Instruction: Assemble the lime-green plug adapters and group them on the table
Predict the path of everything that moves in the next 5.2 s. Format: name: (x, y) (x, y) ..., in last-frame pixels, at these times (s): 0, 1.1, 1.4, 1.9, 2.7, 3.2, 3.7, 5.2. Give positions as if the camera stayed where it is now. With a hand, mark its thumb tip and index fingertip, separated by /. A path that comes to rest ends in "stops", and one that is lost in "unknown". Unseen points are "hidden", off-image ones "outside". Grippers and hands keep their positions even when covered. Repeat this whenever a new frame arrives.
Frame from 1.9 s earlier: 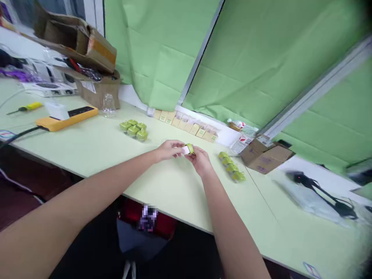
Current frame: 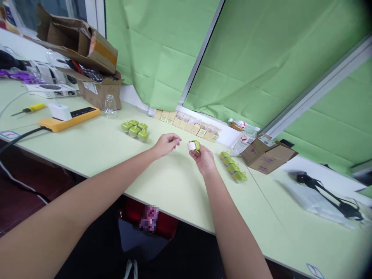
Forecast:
lime-green plug adapter: (195, 146) (181, 153) (180, 154) (179, 155) (181, 157) (209, 155) (217, 155) (219, 153)
clear plastic adapter cover: hidden hidden hidden (179, 161) (181, 161) (209, 159) (218, 159) (217, 157)
left hand: (178, 141)/(180, 141) (183, 164)/(179, 156) (183, 164)/(180, 157) (182, 159)/(181, 157) (184, 156)/(184, 154) (182, 157)/(181, 156) (183, 158)/(182, 157) (148, 133)/(155, 128)
right hand: (197, 142)/(196, 144) (184, 148)/(183, 150) (182, 151)/(181, 152) (181, 152)/(180, 153) (183, 153)/(183, 154) (214, 152)/(215, 154) (221, 152)/(223, 155) (182, 154)/(182, 159)

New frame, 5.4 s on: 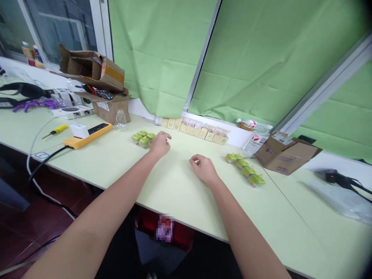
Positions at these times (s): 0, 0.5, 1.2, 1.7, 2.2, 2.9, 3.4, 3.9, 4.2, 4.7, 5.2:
lime-green plug adapter: hidden (184, 163) (194, 155) (194, 156) (194, 156) (192, 159) (189, 155) (185, 152) (186, 153) (186, 152) (193, 155)
clear plastic adapter cover: hidden (184, 167) (184, 159) (171, 149) stops
left hand: (167, 144)/(172, 140) (192, 155)/(191, 147) (186, 166)/(191, 151) (188, 159)/(198, 152) (188, 161)/(199, 154) (195, 167)/(200, 157) (192, 163)/(193, 151) (190, 159)/(189, 148) (190, 159)/(190, 149) (189, 159)/(190, 147) (194, 160)/(201, 151)
right hand: (192, 160)/(191, 162) (188, 159)/(187, 159) (198, 150)/(197, 153) (192, 158)/(193, 154) (190, 157)/(190, 156) (195, 160)/(193, 163) (198, 158)/(194, 157) (192, 164)/(193, 157) (195, 160)/(196, 154) (195, 160)/(196, 154) (195, 155)/(193, 153)

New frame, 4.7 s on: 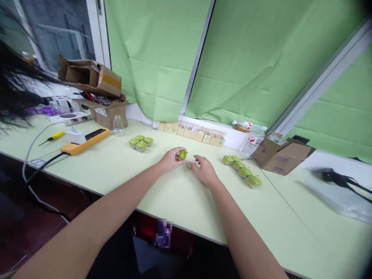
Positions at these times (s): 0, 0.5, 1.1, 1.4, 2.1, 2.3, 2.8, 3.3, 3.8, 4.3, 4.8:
lime-green plug adapter: (182, 155) (189, 158) (190, 159) (186, 154) (182, 154) (182, 156) (183, 156) (185, 159) (186, 160) (188, 155) (190, 157)
left hand: (186, 162)/(187, 151) (190, 163)/(197, 153) (192, 165)/(195, 154) (189, 160)/(190, 150) (183, 160)/(184, 151) (183, 161)/(185, 153) (184, 163)/(187, 155) (185, 164)/(191, 155) (184, 165)/(193, 158) (187, 161)/(192, 151) (189, 163)/(195, 153)
right hand: (192, 163)/(193, 157) (191, 158)/(189, 156) (193, 158)/(192, 158) (199, 154)/(198, 155) (197, 157)/(199, 155) (195, 157)/(199, 155) (194, 156)/(196, 155) (190, 160)/(188, 158) (189, 162)/(185, 162) (190, 156)/(192, 153) (189, 157)/(190, 156)

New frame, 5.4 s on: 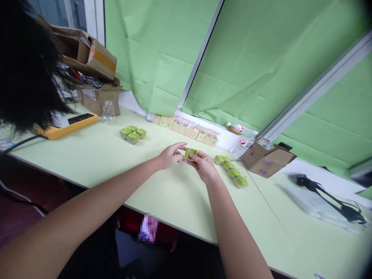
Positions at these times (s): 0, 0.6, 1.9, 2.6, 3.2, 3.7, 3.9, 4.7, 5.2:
lime-green plug adapter: (191, 154) (188, 151) (180, 151) stops
white adapter insert: (183, 161) (183, 161) (185, 154) stops
left hand: (186, 158)/(190, 148) (186, 151)/(187, 149) (181, 148)/(177, 150) (179, 150)/(176, 149) (179, 148)/(176, 147) (180, 150)/(176, 149) (179, 149)/(176, 148) (181, 145)/(179, 147) (179, 148)/(178, 146)
right hand: (189, 154)/(188, 154) (188, 151)/(186, 149) (182, 155)/(185, 151) (180, 153)/(185, 147) (182, 156)/(185, 149) (181, 158)/(184, 150) (181, 157)/(184, 150) (185, 151)/(189, 146) (188, 153)/(187, 150)

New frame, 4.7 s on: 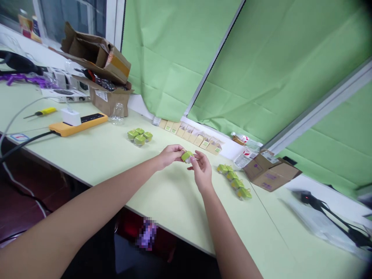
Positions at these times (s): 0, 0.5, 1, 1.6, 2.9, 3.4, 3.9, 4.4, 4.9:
lime-green plug adapter: (187, 156) (186, 154) (186, 154) (186, 153) (193, 165) (193, 159) (183, 167) (207, 172) (214, 172)
white adapter insert: (189, 160) (190, 157) (189, 157) (188, 156) (191, 169) hidden hidden hidden hidden
clear plastic adapter cover: hidden hidden hidden hidden (169, 152) (183, 166) (183, 172) (206, 176) hidden
left hand: (188, 151)/(185, 153) (185, 154)/(185, 152) (184, 154)/(185, 152) (184, 154)/(185, 153) (168, 156)/(170, 145) (183, 173)/(187, 162) (181, 175)/(189, 167) (181, 166)/(183, 158) (182, 168)/(183, 161)
right hand: (192, 157)/(195, 152) (193, 160)/(192, 156) (191, 162)/(194, 151) (198, 159)/(194, 156) (194, 160)/(194, 162) (195, 156)/(195, 158) (185, 163)/(185, 165) (210, 168)/(210, 170) (218, 172)/(216, 174)

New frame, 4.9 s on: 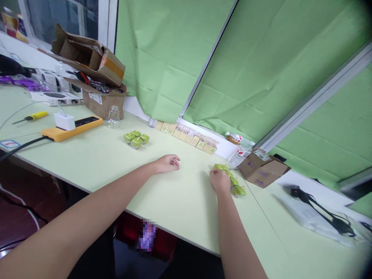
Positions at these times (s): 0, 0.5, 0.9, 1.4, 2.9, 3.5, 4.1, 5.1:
lime-green plug adapter: (210, 173) (216, 173) (222, 173) stops
lime-green plug adapter: (137, 141) (137, 141) (137, 141) (137, 141) (181, 168) (206, 160) (189, 165) (183, 169)
clear plastic adapter cover: hidden hidden hidden hidden (181, 172) (177, 167) hidden (163, 156)
left hand: (180, 170)/(180, 162) (179, 170)/(180, 164) (178, 166)/(178, 163) (177, 166)/(178, 164) (179, 168)/(184, 156) (177, 172)/(178, 162) (178, 167)/(189, 157) (179, 175)/(187, 168)
right hand: (214, 172)/(212, 174) (208, 173)/(206, 173) (202, 173)/(203, 172) (207, 173)/(208, 173) (182, 166)/(181, 165) (210, 157)/(208, 159) (189, 163)/(187, 163) unknown

